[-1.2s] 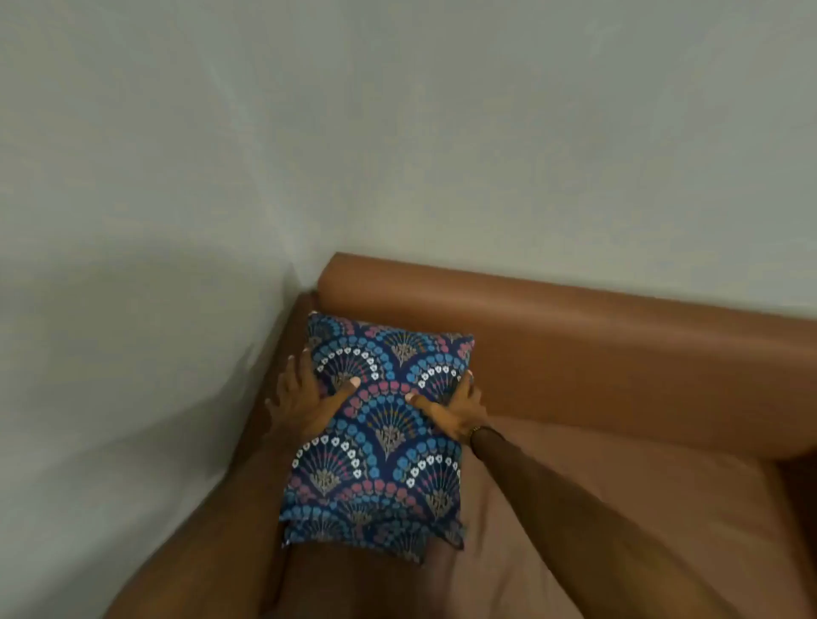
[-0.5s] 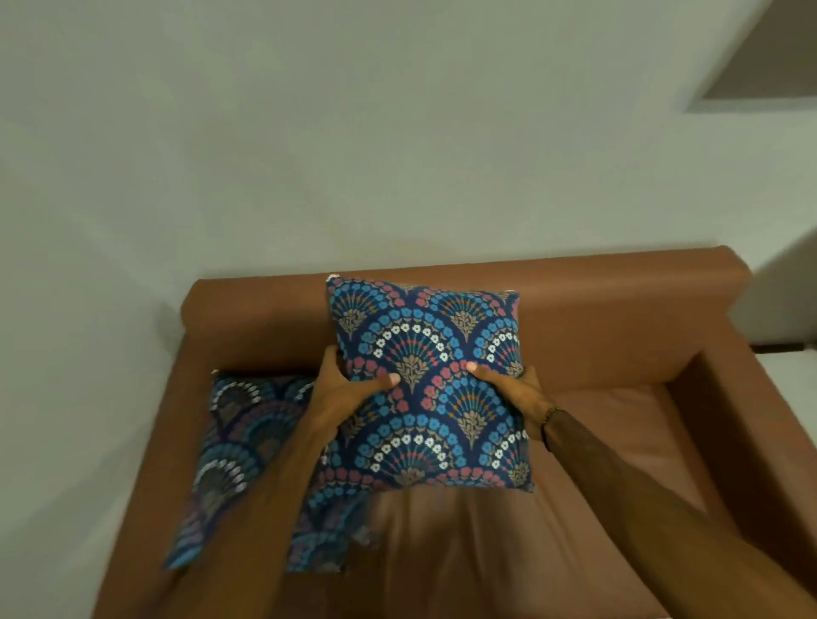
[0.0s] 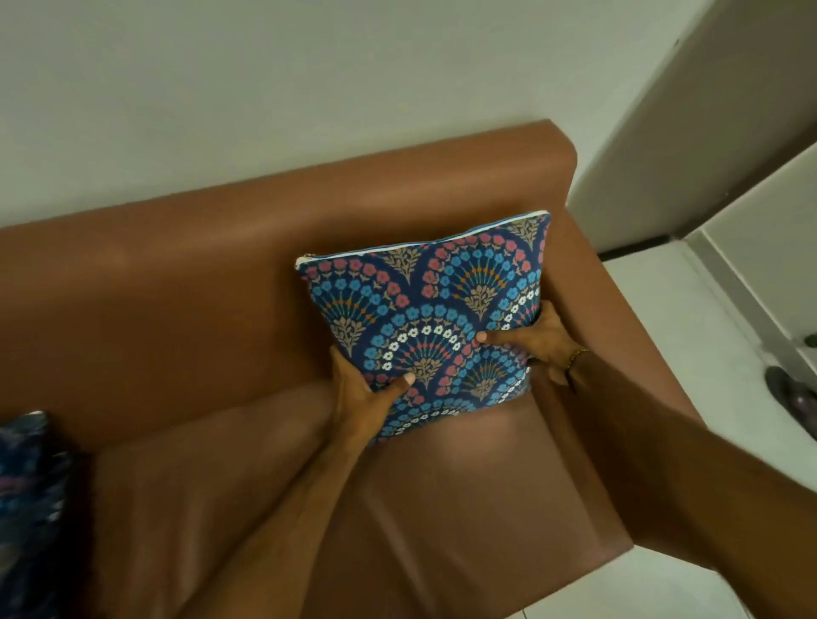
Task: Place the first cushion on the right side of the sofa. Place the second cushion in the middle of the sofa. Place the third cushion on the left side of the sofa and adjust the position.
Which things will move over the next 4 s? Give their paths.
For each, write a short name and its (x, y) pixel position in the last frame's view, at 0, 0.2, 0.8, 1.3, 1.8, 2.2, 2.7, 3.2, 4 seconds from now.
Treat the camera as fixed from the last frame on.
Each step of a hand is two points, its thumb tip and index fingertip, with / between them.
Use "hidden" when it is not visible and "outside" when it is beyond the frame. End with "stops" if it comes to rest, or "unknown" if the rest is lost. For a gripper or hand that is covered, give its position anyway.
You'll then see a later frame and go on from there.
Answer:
blue fan-patterned cushion: (434, 325) (484, 323) (237, 403) stops
blue fan-patterned cushion: (25, 504) (25, 504) (25, 504) (34, 538) (166, 415) (254, 394) (193, 412) stops
left hand: (419, 378)/(353, 331) (461, 369)/(409, 333) (180, 454)/(152, 419) outside outside (143, 473)/(120, 442) outside outside outside
right hand: (474, 334)/(515, 310) (519, 337)/(548, 307) unknown

